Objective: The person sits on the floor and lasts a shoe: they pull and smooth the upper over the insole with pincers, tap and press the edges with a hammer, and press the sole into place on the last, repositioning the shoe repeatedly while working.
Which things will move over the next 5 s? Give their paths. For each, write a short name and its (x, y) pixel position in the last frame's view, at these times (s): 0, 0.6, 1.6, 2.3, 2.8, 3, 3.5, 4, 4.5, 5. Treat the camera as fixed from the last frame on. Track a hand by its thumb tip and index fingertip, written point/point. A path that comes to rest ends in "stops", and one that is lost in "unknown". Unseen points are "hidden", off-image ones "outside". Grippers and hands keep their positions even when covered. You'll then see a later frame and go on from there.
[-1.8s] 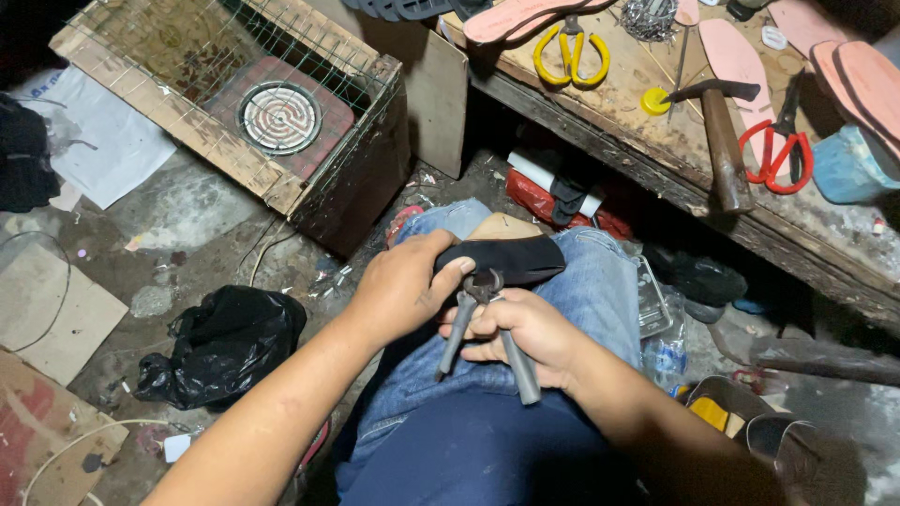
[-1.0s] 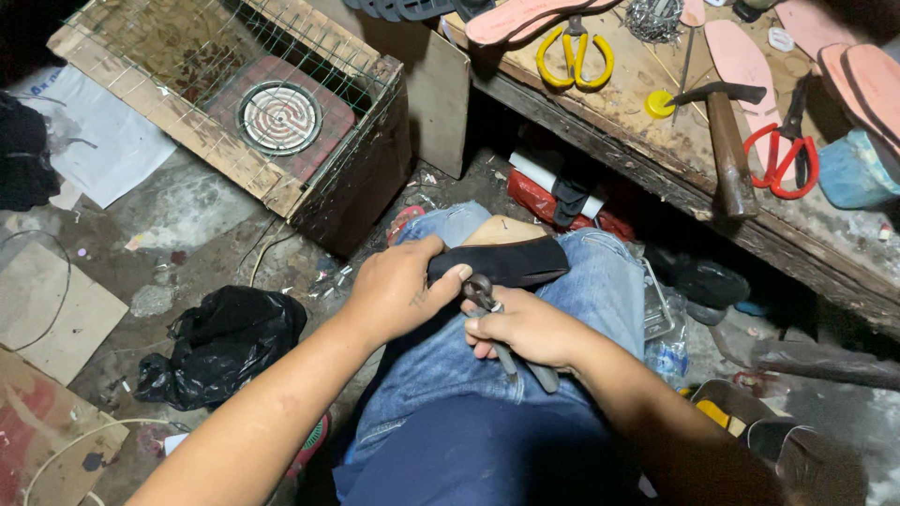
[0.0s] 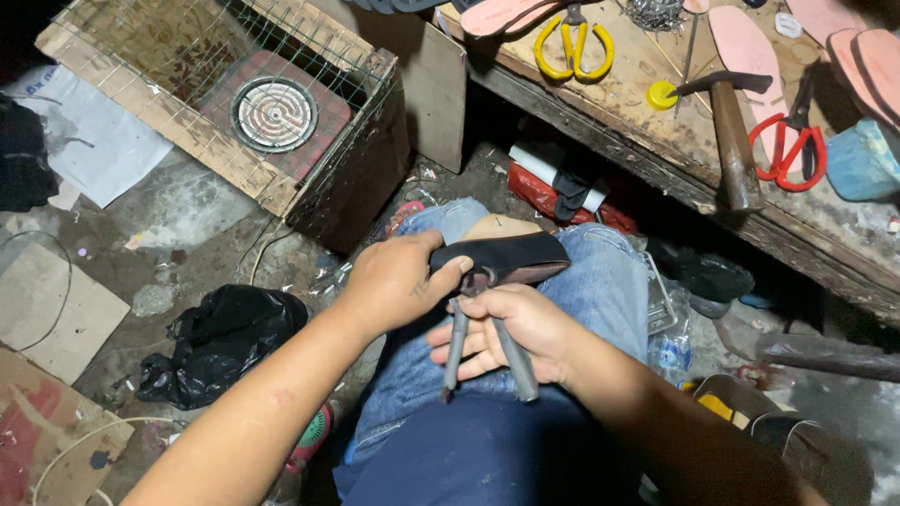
black shoe on wooden last: (499, 254) (499, 255) (499, 275) (502, 264) (495, 261) (483, 259) (485, 256) (475, 256) (515, 253) (432, 237)
grey-handled pincers: (481, 326) (471, 353) (622, 80) (627, 101) stops
wooden-handled hammer: (731, 131) (731, 131) (731, 131) (740, 108) (618, 243) (535, 245) (558, 238) (487, 221) (466, 252) (599, 215)
left hand: (464, 266)/(433, 260) (469, 274)/(433, 255) (452, 241)/(444, 265) (461, 262)/(456, 244) (460, 258)/(459, 244) (459, 256)/(457, 242) (461, 257)/(456, 239) (464, 255)/(458, 235) (464, 252)/(458, 234) (433, 250)/(438, 204)
right hand: (465, 302)/(448, 315) (456, 324)/(435, 334) (598, 95)/(637, 57) (714, 138)/(744, 116) (565, 285)/(569, 277) (541, 295)/(551, 281) (538, 262)/(558, 215) (516, 276)/(536, 247) (495, 288)/(506, 247) (609, 249)/(596, 198)

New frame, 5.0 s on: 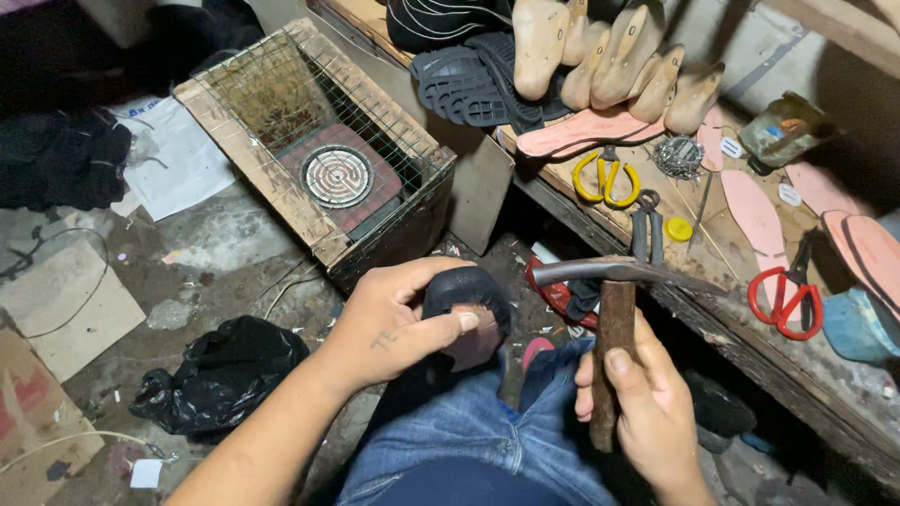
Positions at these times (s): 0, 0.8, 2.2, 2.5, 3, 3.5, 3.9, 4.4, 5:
black shoe on wooden last: (467, 312) (507, 301) (577, 367) (563, 331) (534, 330) (562, 352) (540, 340) (510, 293) (530, 359)
wooden-handled hammer: (615, 323) (626, 321) (746, 399) (760, 307) (780, 314) stops
left hand: (466, 324)/(477, 285) (520, 336)/(519, 280) (562, 380)/(587, 331) (550, 352)/(578, 301) (528, 342)/(538, 267) (512, 305)/(527, 318) (522, 330)/(551, 317) (490, 285)/(510, 267) (508, 366)/(528, 331)
right hand: (618, 355)/(611, 307) (623, 370)/(642, 314) (693, 413)/(718, 403) (750, 342)/(784, 318) (684, 334)/(692, 320) (610, 405)/(612, 373) (601, 358)/(615, 321) (543, 374)/(521, 360) (598, 337)/(591, 298)

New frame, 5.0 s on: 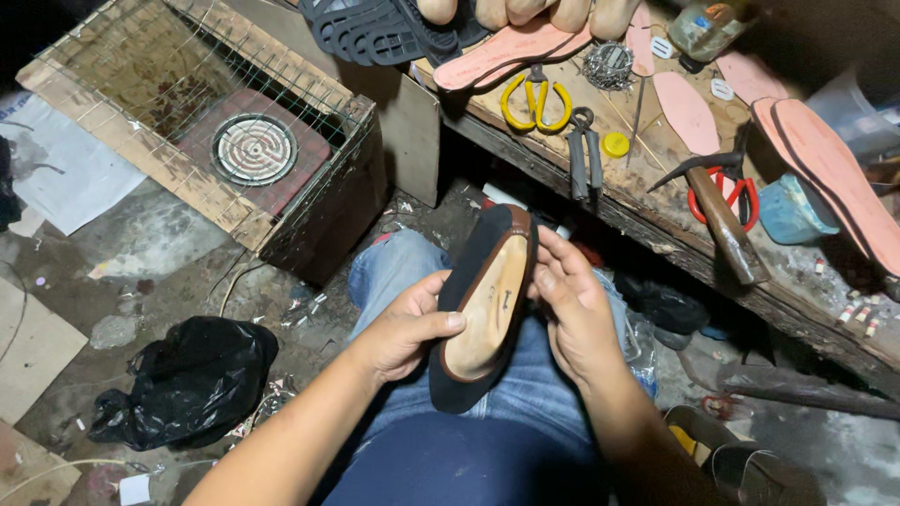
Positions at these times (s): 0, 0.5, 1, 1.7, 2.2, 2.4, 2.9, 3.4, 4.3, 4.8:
black shoe on wooden last: (484, 306) (491, 316) (480, 330) (444, 356) (465, 325) (434, 332) (433, 325) (459, 327) (433, 318) (399, 246)
thin metal awl: (634, 122) (634, 122) (634, 122) (634, 122) (634, 122) (634, 122) (634, 122) (634, 122) (667, 106) (581, 375)
left hand: (461, 318)/(479, 279) (468, 341)/(487, 299) (457, 351)/(475, 311) (441, 376)/(436, 328) (427, 319)/(417, 272) (441, 315)/(455, 235) (447, 286)/(441, 222) (476, 313)/(475, 236) (442, 288)/(432, 222) (407, 238)/(382, 164)
right hand: (545, 272)/(536, 233) (557, 273)/(532, 238) (521, 295)/(504, 256) (481, 376)/(474, 304) (516, 284)/(496, 270) (470, 268)/(449, 258) (475, 285)/(470, 253) (519, 260)/(514, 242) (657, 132)/(657, 143) (611, 321)/(601, 319)

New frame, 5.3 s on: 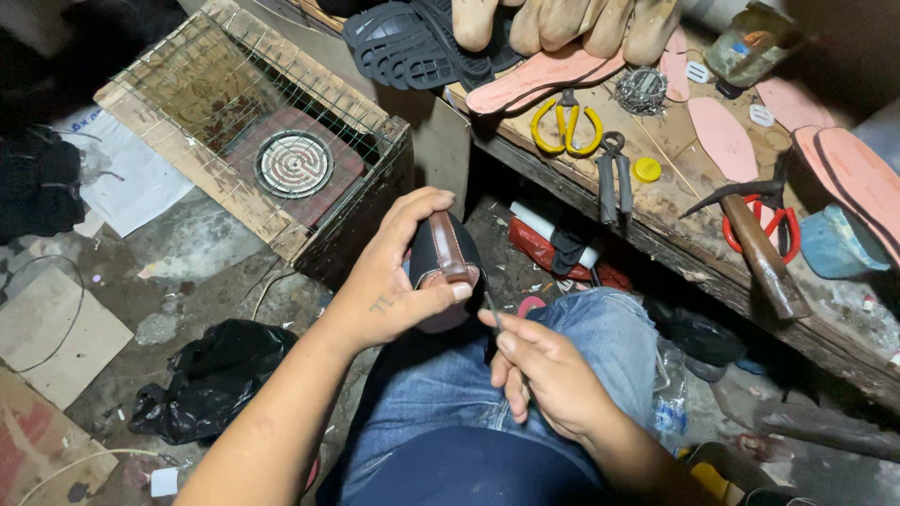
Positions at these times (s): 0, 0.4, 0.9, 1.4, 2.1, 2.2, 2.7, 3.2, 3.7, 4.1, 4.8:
black shoe on wooden last: (443, 267) (453, 266) (474, 271) (465, 248) (485, 259) (484, 260) (459, 276) (422, 267) (446, 300) (444, 334) (459, 276)
grey-handled pincers: (613, 174) (613, 174) (613, 174) (613, 174) (613, 174) (613, 174) (613, 174) (613, 174) (613, 174) (614, 169) (536, 346)
thin metal awl: (502, 332) (530, 341) (516, 326) (525, 342) (510, 323) (513, 324) (518, 319) (715, 118) (697, 157) (690, 174) (690, 174)
left hand: (458, 293)/(446, 199) (469, 306)/(460, 216) (485, 303)/(478, 215) (486, 269)/(460, 175) (490, 311)/(498, 218) (486, 313)/(494, 222) (461, 306)/(451, 230) (444, 297)/(403, 216) (457, 344)/(440, 248) (459, 380)/(422, 278) (469, 312)/(441, 228)
right hand: (510, 344)/(489, 321) (526, 329)/(499, 314) (524, 329)/(498, 305) (540, 351)/(510, 342) (523, 333)/(502, 337) (529, 334)/(510, 340) (525, 340)/(501, 344) (683, 159)/(671, 146) (664, 174)/(662, 162) (593, 198)/(640, 154) (548, 383)/(520, 351)

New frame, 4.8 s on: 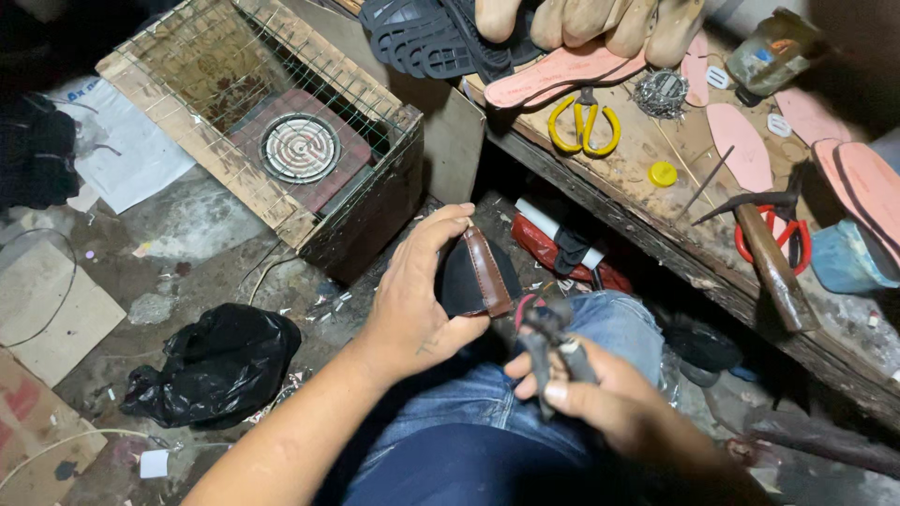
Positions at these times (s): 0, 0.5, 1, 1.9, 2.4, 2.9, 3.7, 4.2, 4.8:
black shoe on wooden last: (475, 274) (509, 296) (532, 315) (536, 316) (528, 252) (510, 207) (533, 288) stops
grey-handled pincers: (548, 349) (571, 380) (591, 389) (600, 393) (591, 317) (550, 248) (631, 407) (641, 405) (634, 412)
left hand: (482, 311)/(461, 224) (516, 326)/(495, 244) (542, 338)/(529, 264) (543, 343)/(535, 271) (533, 292)/(548, 221) (507, 247)/(521, 172) (605, 343)/(638, 318) (603, 344)/(631, 317) (611, 345)/(636, 317)
right hand: (556, 385)/(528, 352) (561, 425)/(552, 357) (593, 443)/(573, 381) (598, 444)/(575, 386) (563, 342)/(575, 316) (519, 261)/(530, 243) (613, 394)/(581, 372) (622, 389)/(580, 375) (611, 416)/(571, 396)

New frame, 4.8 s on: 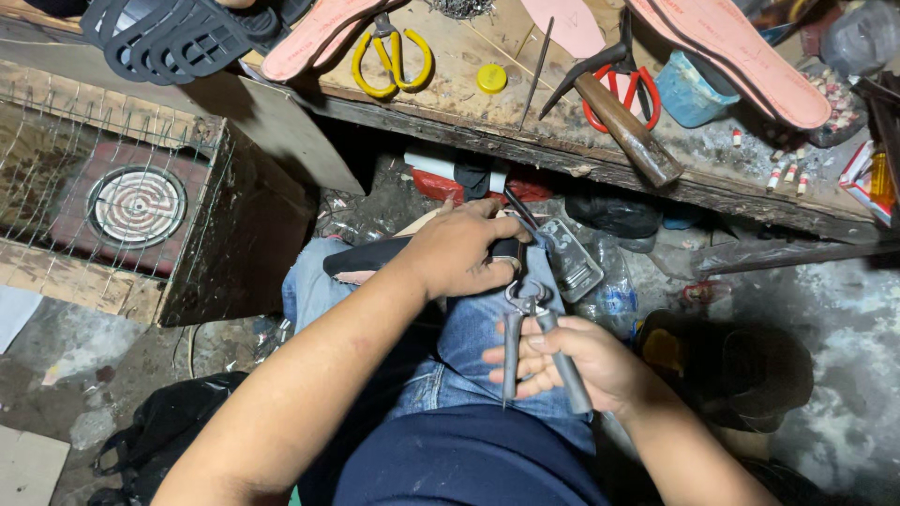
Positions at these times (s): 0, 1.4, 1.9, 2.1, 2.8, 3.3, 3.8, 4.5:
black shoe on wooden last: (418, 253) (425, 263) (428, 265) (430, 263) (377, 260) (355, 267) (376, 304) (352, 247)
grey-handled pincers: (536, 337) (534, 335) (539, 327) (536, 343) (445, 336) (445, 345) (470, 370) (435, 317)
left hand: (508, 275)/(524, 236) (499, 292)/(521, 227) (509, 301)/(532, 236) (511, 312)/(539, 247) (378, 288)/(377, 210) (355, 304)/(359, 227) (372, 340)/(392, 268) (364, 280)/(353, 203)
right hand: (536, 341)/(500, 335) (529, 334)/(509, 311) (528, 357)/(521, 330) (522, 365)/(519, 332) (457, 358)/(415, 326) (460, 349)/(408, 323) (482, 378)/(432, 367) (413, 326)/(403, 301)

